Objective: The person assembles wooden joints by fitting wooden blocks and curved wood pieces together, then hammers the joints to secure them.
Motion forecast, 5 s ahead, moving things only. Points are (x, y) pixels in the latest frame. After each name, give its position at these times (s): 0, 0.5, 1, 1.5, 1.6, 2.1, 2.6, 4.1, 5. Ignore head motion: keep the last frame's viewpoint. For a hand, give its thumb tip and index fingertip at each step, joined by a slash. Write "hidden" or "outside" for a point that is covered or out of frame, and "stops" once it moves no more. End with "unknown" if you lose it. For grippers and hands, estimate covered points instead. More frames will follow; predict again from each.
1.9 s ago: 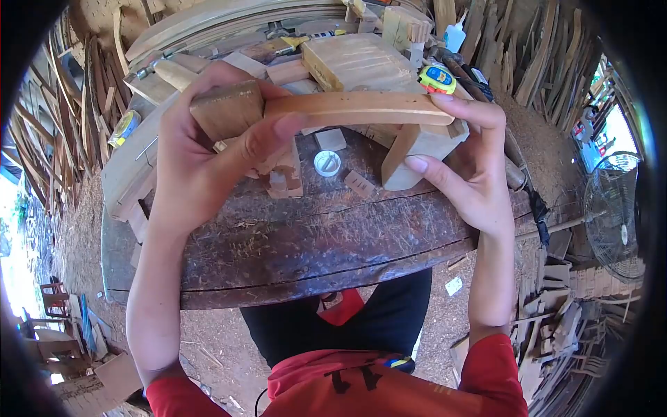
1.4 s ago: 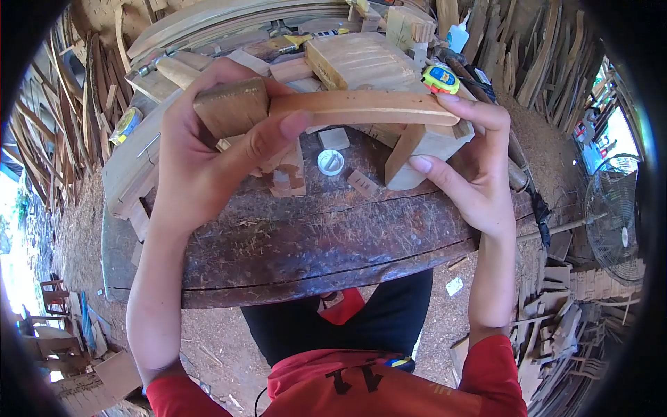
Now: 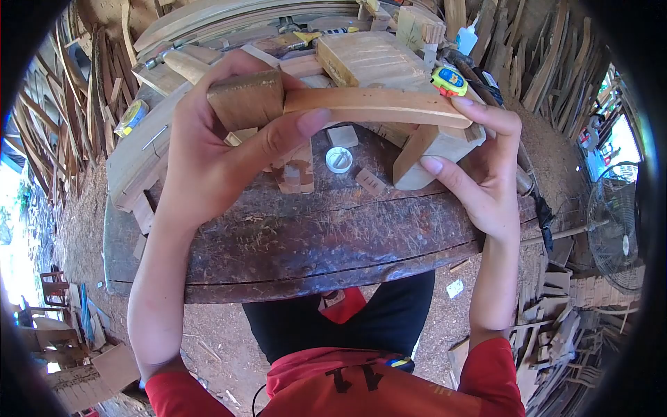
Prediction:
curved light wood strip: (377, 104) (378, 104) (378, 104) (380, 103) (380, 104) (381, 105) (381, 106) (396, 112) (387, 112)
flat pale wooden slat: (429, 150) (429, 150) (428, 150) (429, 150) (429, 150) (430, 151) (429, 150) (441, 157) (438, 161)
left hand: (314, 127)/(284, 98) (315, 123)/(288, 95) (316, 124)/(286, 97) (317, 130)/(287, 98) (319, 134)/(287, 97) (317, 139)/(292, 90) (305, 121)/(287, 101) (302, 106)/(294, 89) (315, 122)/(294, 90)
right hand: (426, 168)/(456, 105) (427, 168)/(454, 103) (428, 168)/(455, 103) (427, 169)/(458, 106) (428, 167)/(459, 104) (429, 168)/(459, 105) (428, 164)/(455, 95) (444, 169)/(460, 104) (445, 171)/(460, 111)

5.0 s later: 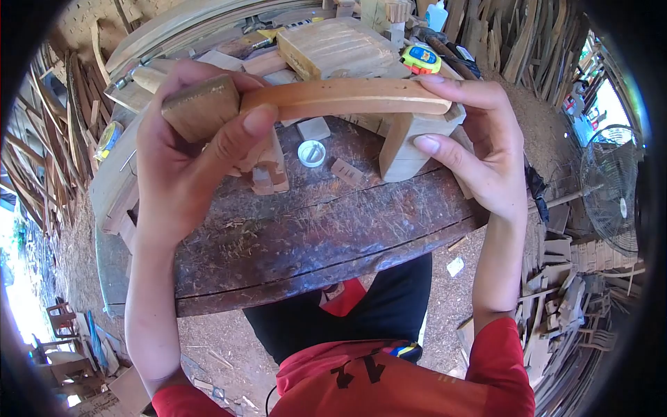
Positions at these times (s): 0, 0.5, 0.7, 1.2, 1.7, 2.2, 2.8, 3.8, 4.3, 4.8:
curved light wood strip: (346, 96) (344, 96) (344, 96) (341, 96) (340, 97) (337, 99) (324, 98) (316, 108) (332, 106) (348, 103)
flat pale wooden slat: (411, 141) (410, 140) (409, 139) (397, 157) stops
small wood wedge with dark marks: (348, 173) (348, 173) (348, 173) (348, 173) hidden hidden (279, 88) (263, 101) (264, 96) (266, 94)
left hand: (267, 118)/(245, 89) (262, 122)/(243, 95) (264, 121)/(243, 96) (261, 121)/(244, 93) (261, 122)/(246, 92) (263, 131)/(242, 95) (260, 139)/(234, 78) (240, 153)/(241, 60) (252, 136)/(254, 77) (252, 134)/(258, 76)
right hand: (420, 151)/(428, 84) (417, 155)/(427, 78) (412, 159)/(433, 60) (432, 153)/(502, 42) (373, 217)/(333, 170) (371, 212)/(352, 182) (288, 133)/(272, 61) (299, 137)/(259, 95) (329, 116)/(264, 83) (482, 117)/(499, 47)

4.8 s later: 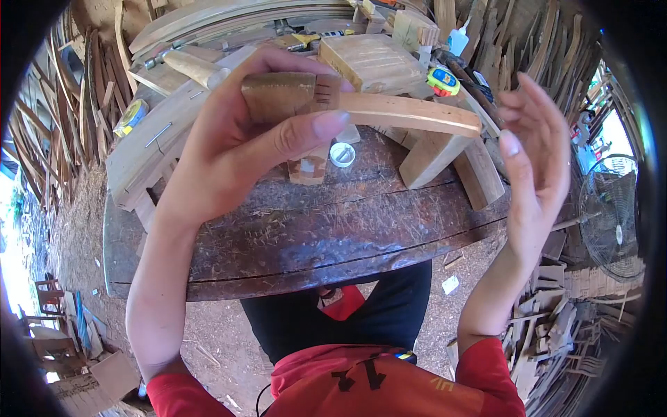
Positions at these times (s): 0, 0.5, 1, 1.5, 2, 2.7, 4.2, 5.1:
curved light wood strip: (404, 113) (405, 113) (407, 118) (390, 110) (381, 116) (353, 143) (339, 142) (332, 137)
notched wooden joint piece with block end: (281, 102) (280, 102) (278, 102) (270, 95) (259, 91) (239, 101) (261, 113) (258, 108)
small wood wedge with dark marks: (326, 94) (324, 91) (325, 87) (320, 78) (314, 71) (289, 96) (287, 97) (275, 92)
left hand: (326, 124)/(326, 76) (326, 122)/(327, 77) (324, 120)/(326, 75) (316, 110)/(317, 72) (304, 105)/(306, 69) (274, 134)/(289, 90) (289, 150)/(290, 72) (287, 146)/(266, 56)
right hand: (499, 137)/(517, 82) (440, 173)/(452, 94) (437, 154)/(444, 109) (415, 131)/(414, 90) (400, 137)/(397, 97) (383, 157)/(322, 103) (402, 164)/(306, 114) (383, 162)/(298, 106)

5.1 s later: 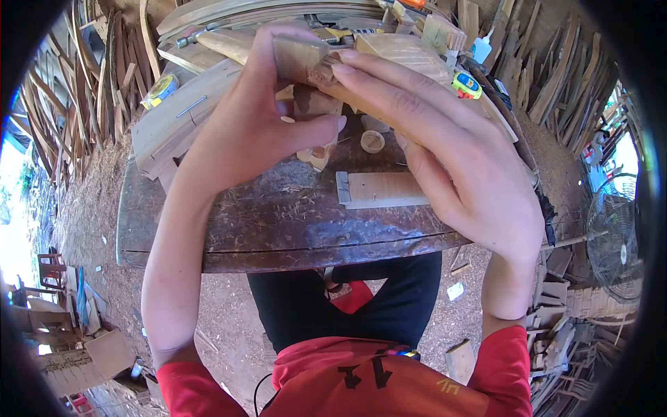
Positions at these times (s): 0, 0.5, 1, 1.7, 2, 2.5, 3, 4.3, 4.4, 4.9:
curved light wood strip: (380, 113) (386, 113) (383, 118) (384, 115) (380, 113) (364, 116) (341, 121) (351, 130) (351, 131) (370, 126)
notched wooden joint piece with block end: (307, 83) (309, 90) (313, 113) (311, 110) (308, 108) (304, 105) (295, 100) (302, 99) (302, 99) (311, 94)
small wood wedge with dark marks: (325, 71) (326, 74) (330, 80) (325, 73) (312, 76) (307, 80) (295, 92) (307, 93) (307, 93) (322, 82)
left hand: (330, 122)/(321, 38) (341, 103)/(334, 26) (309, 63)/(319, 49) (300, 54)/(317, 48) (278, 42)/(323, 48) (241, 22)/(291, 7) (313, 156)/(264, 77) (324, 142)/(271, 77) (325, 140)/(271, 74) (335, 134)/(282, 65)
right hand: (421, 141)/(354, 81) (435, 139)/(360, 80) (433, 149)/(359, 89) (426, 137)/(348, 64) (425, 147)/(345, 74) (426, 149)/(340, 83) (414, 162)/(312, 96) (415, 163)/(323, 102) (418, 162)/(325, 100) (435, 163)/(349, 96)

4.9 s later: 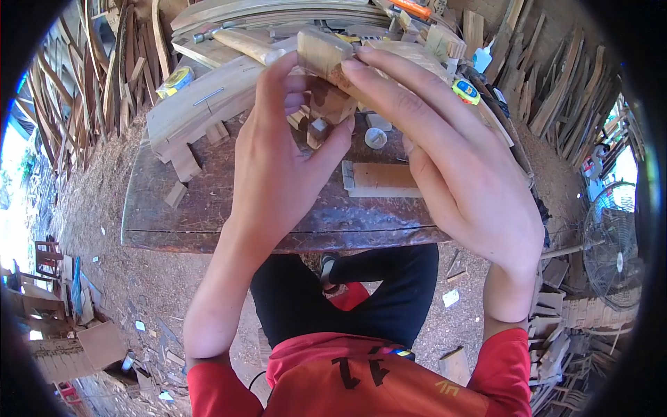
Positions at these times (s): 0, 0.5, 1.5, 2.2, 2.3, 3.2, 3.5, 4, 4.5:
curved light wood strip: (377, 111) (385, 111) (469, 180) (444, 181) (462, 177) (455, 163) stops
notched wooden joint piece with block end: (326, 87) (330, 87) (250, 176) stops
flat pale wooden slat: (386, 179) (386, 179) (415, 181) (244, 113) (246, 112) (233, 123) stops
small wood wedge with dark marks: (341, 73) (349, 73) (455, 150) (411, 152) (411, 152) (411, 158) (415, 163) (427, 191) (430, 187)
left hand: (345, 123)/(304, 59) (344, 123)/(309, 55) (404, 204)/(406, 161) (252, 120)/(245, 94) (255, 113)/(247, 85) (394, 169)/(390, 153) (397, 175)/(399, 157) (410, 208)/(409, 192) (415, 201)/(415, 181)
right hand: (431, 146)/(362, 85) (439, 151)/(372, 85) (475, 201)/(463, 149) (466, 204)/(435, 151) (478, 197)/(455, 148) (436, 174)/(438, 166) (464, 183)/(459, 169) (444, 192)/(441, 179) (442, 189)/(441, 178)

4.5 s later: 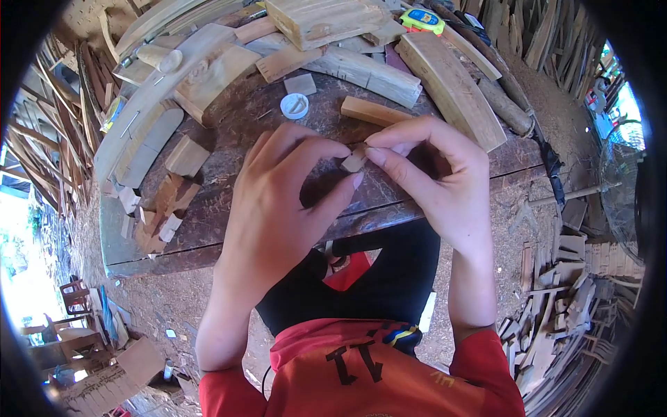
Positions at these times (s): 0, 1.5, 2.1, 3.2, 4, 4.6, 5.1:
right hand: (381, 157)/(377, 141) (376, 166)/(371, 155) (376, 172)/(363, 157) (380, 172)/(363, 160) (380, 177)/(363, 158) (384, 178)/(370, 159) (545, 110)/(539, 94)

